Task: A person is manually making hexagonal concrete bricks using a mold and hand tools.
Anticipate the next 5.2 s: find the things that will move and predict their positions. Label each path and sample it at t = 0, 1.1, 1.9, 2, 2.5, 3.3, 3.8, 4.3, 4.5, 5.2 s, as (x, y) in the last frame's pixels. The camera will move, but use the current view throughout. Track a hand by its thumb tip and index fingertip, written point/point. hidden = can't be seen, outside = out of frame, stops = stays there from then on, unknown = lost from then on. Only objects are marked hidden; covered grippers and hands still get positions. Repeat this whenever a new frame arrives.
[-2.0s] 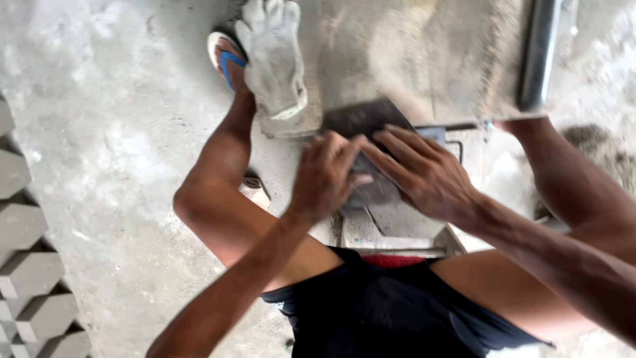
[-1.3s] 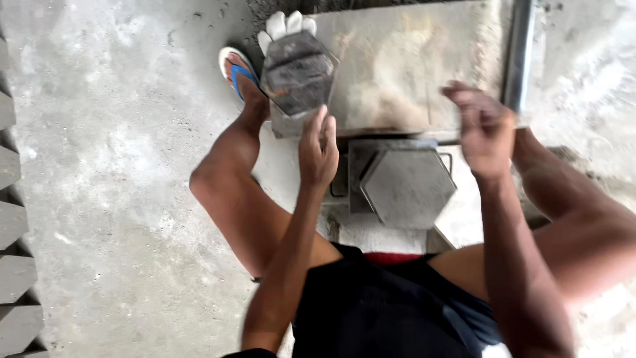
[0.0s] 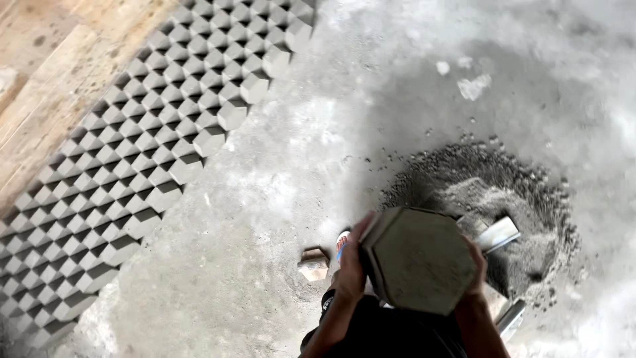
hexagonal concrete brick: (417, 261) outside (320, 2) (320, 3) (320, 4) hidden hidden hidden hidden hidden
flat black hexagonal base plate: hidden hidden hidden (336, 1) (335, 3) outside (293, 55) (323, 196) (372, 230) (484, 324)
left hand: (360, 235)/(375, 217) outside (310, 23)/(319, 25) (309, 24)/(318, 28) (311, 28)/(319, 29) (350, 12)/(346, 17) (303, 82)/(309, 77) (351, 190)/(348, 188) (394, 212)/(387, 211) (472, 295)/(464, 289)
right hand: (457, 230)/(435, 226) outside outside/(332, 8) (332, 1)/(331, 8) (333, 3)/(332, 7) outside (271, 37)/(273, 45) (298, 208)/(302, 213) (348, 250)/(351, 253) outside/(497, 354)

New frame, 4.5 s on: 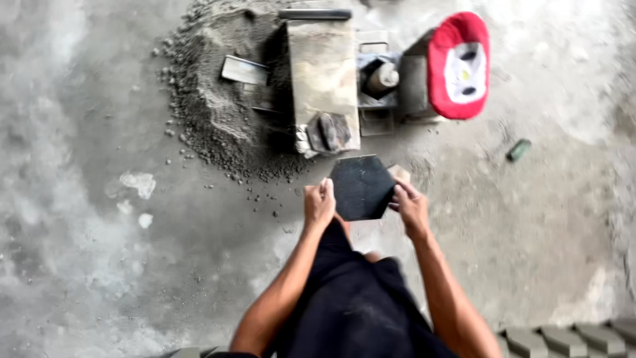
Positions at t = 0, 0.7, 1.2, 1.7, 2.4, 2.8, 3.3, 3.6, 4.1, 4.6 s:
flat black hexagonal base plate: (361, 187) (352, 28) (320, 73) (327, 70) (327, 70) (327, 70) (327, 70) (327, 70) hidden hidden
steel brick mold with handles: (378, 80) (378, 80) (378, 80) (363, 74) (338, 63) (326, 66) (316, 70) (318, 71) (324, 71) (324, 71)
left hand: (329, 183)/(330, 186) (336, 56)/(334, 64) (324, 88)/(320, 98) (399, 131)/(399, 136) (330, 116)/(329, 119) (327, 88)/(317, 103) (323, 92)/(311, 104) (330, 90)/(318, 103) (266, 103)/(260, 113) (266, 96)/(259, 108)
right hand: (395, 191)/(393, 183) outside (331, 50)/(326, 52) (418, 39)/(411, 36) (323, 13)/(328, 21) (313, 19)/(318, 25) (305, 15)/(315, 21) (324, 7)/(326, 18) (256, 47)/(253, 46) (238, 64)/(239, 68)

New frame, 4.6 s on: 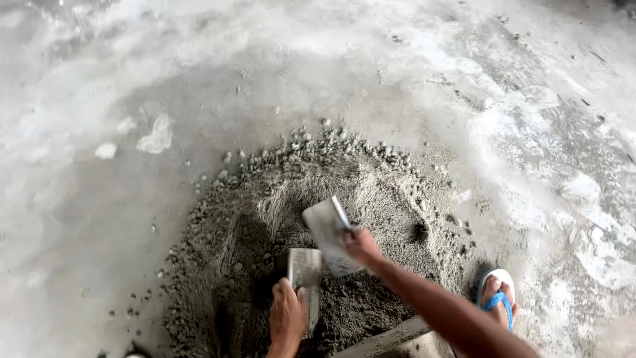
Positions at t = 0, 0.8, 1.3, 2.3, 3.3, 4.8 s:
shiny metal scraper plate: (333, 235) (438, 220) (377, 237) (430, 315) outside outside
cement-stained metal scraper plate: (304, 283) (259, 223) (285, 263) outside outside outside
left hand: (307, 292)/(285, 283) (258, 238)/(253, 239) (289, 280)/(291, 282) outside outside outside
right hand: (343, 231)/(339, 233) (435, 225)/(435, 231) (382, 255)/(376, 258) (429, 351)/outside outside outside

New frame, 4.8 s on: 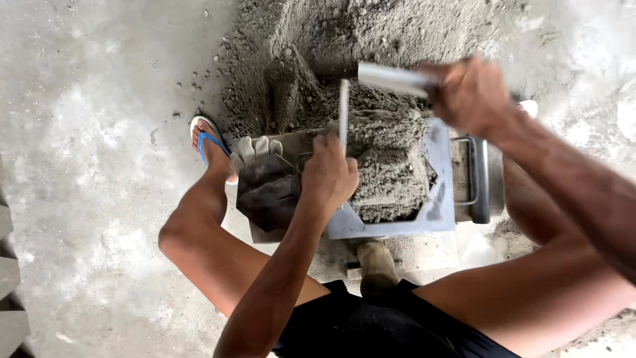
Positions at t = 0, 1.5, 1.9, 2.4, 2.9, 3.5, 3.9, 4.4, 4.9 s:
steel brick mold with handles: (390, 179) (390, 179) (390, 179) (390, 179) (390, 179) (388, 173) (397, 163) stops
shiny metal scraper plate: (399, 80) (411, 129) (415, 143) (404, 200) (485, 104) hidden hidden hidden (330, 104)
cement-stained metal scraper plate: (344, 119) (353, 116) (370, 139) (368, 122) (289, 110) (334, 74) stops
wooden hexagonal tamper: hidden hidden hidden hidden (248, 276) (248, 276) (248, 276) (250, 280) (168, 268)
left hand: (350, 157)/(336, 129) (346, 174)/(340, 144) (379, 194)/(362, 163) (348, 180)/(361, 147) (290, 119)/(286, 113) (309, 156)/(307, 154) (158, 224)/(154, 238) (261, 283)/(240, 271) (176, 266)/(158, 248)
right hand: (429, 77)/(411, 82) (446, 147)/(429, 130) (432, 196)/(434, 164) (439, 203)/(450, 214) (488, 117)/(498, 118) (478, 148)/(476, 135) (363, 115)/(367, 121) (209, 309)/(206, 302) (390, 162)/(393, 184)

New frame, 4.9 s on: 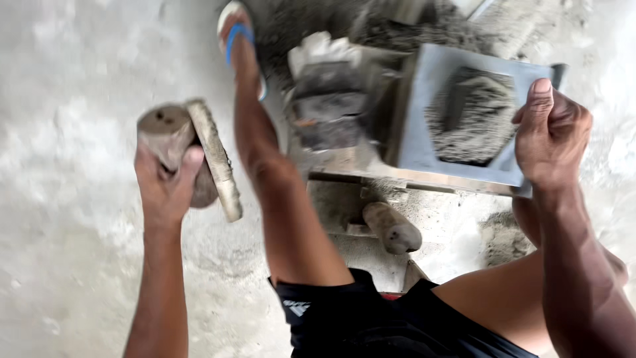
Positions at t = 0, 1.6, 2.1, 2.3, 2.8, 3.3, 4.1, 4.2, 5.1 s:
wooden hexagonal tamper: (189, 157) (484, 110) (469, 128) (478, 111) (490, 117) (506, 116) (221, 163) (176, 206) (287, 217)
steel pipe: hidden (513, 167) (533, 186) (533, 154) (547, 216) (548, 115) hidden hidden (537, 104)
left hand: (213, 152)/(191, 123) (442, 114)/(462, 77) (433, 128)/(452, 85) (429, 109)/(451, 93) (461, 136)/(481, 84) (492, 141)/(506, 96) (248, 133)/(214, 112) (223, 183)/(179, 162) (456, 129)/(430, 95)
right hand: (520, 93)/(500, 123) (479, 153)/(520, 137) (537, 129)/(512, 165) (563, 129)/(576, 136) (552, 171)/(525, 207) (536, 144)/(541, 105) (267, 122)/(254, 106) (211, 186)/(184, 157) (504, 75)/(544, 52)

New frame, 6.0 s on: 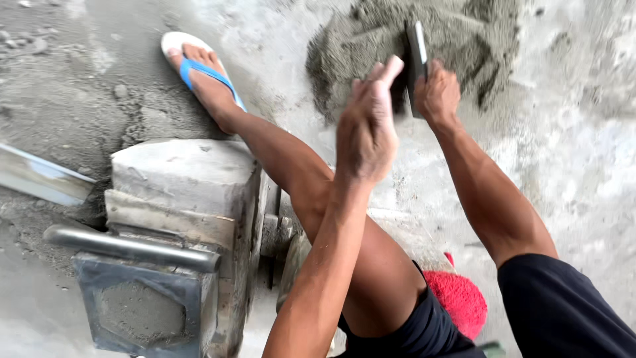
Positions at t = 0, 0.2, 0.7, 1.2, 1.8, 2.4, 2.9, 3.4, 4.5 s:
wide metal smoothing plate: (416, 65) (415, 121) (376, 106) (352, 28) (61, 348) (125, 337) outside (51, 332) (141, 303)
left hand: (384, 91)/(404, 56) (330, 69)/(361, 36) (298, 94)/(326, 50) (49, 335)/(47, 269) (113, 342)/(89, 341) outside outside (112, 357)/(88, 348) (112, 357)/(88, 346)
right hand: (424, 79)/(428, 74) (417, 136)/(422, 119) (367, 117)/(381, 114) (360, 68)/(395, 60) (126, 316)/(147, 319) (86, 317)/(86, 328) outside (28, 269)/(9, 266) (155, 284)/(157, 258)

